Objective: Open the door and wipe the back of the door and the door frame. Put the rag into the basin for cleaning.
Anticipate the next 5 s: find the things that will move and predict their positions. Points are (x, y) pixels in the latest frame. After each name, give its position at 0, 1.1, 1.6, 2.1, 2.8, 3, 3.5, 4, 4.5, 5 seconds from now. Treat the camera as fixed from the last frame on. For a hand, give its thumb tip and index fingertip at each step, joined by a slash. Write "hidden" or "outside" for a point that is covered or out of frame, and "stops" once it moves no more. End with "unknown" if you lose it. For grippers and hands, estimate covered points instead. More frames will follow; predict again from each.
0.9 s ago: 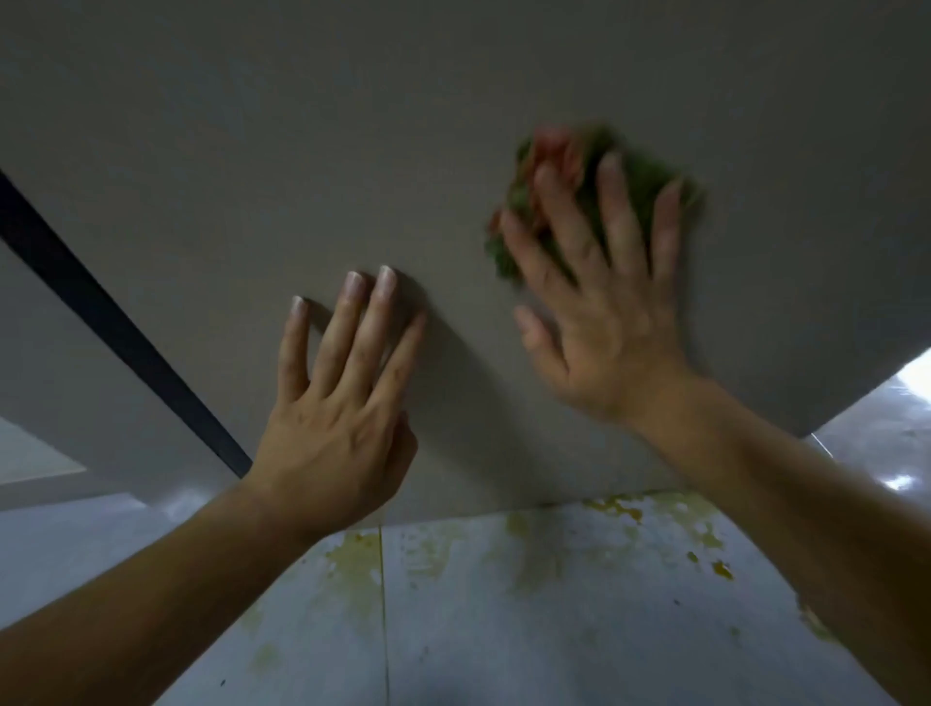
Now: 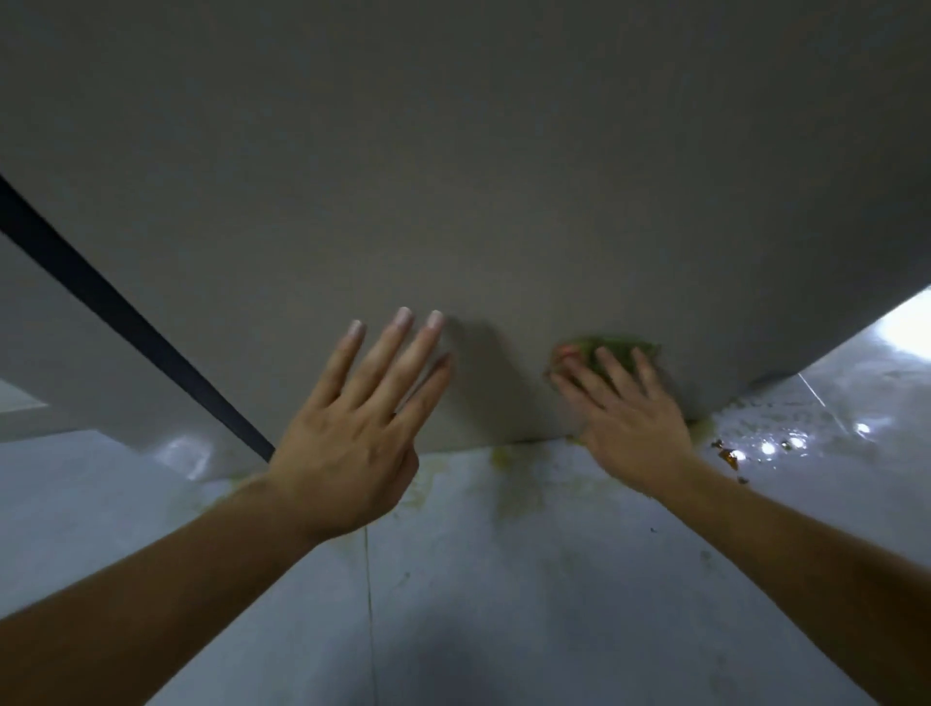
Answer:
green and pink rag: (608, 364) (347, 420) (361, 303) hidden hidden hidden hidden hidden outside outside
left hand: (402, 425)/(439, 344) (254, 440)/(249, 349) (52, 365)/(108, 333) unknown
right hand: (585, 411)/(558, 362) (353, 406)/(339, 405) (364, 234)/(353, 259) unknown

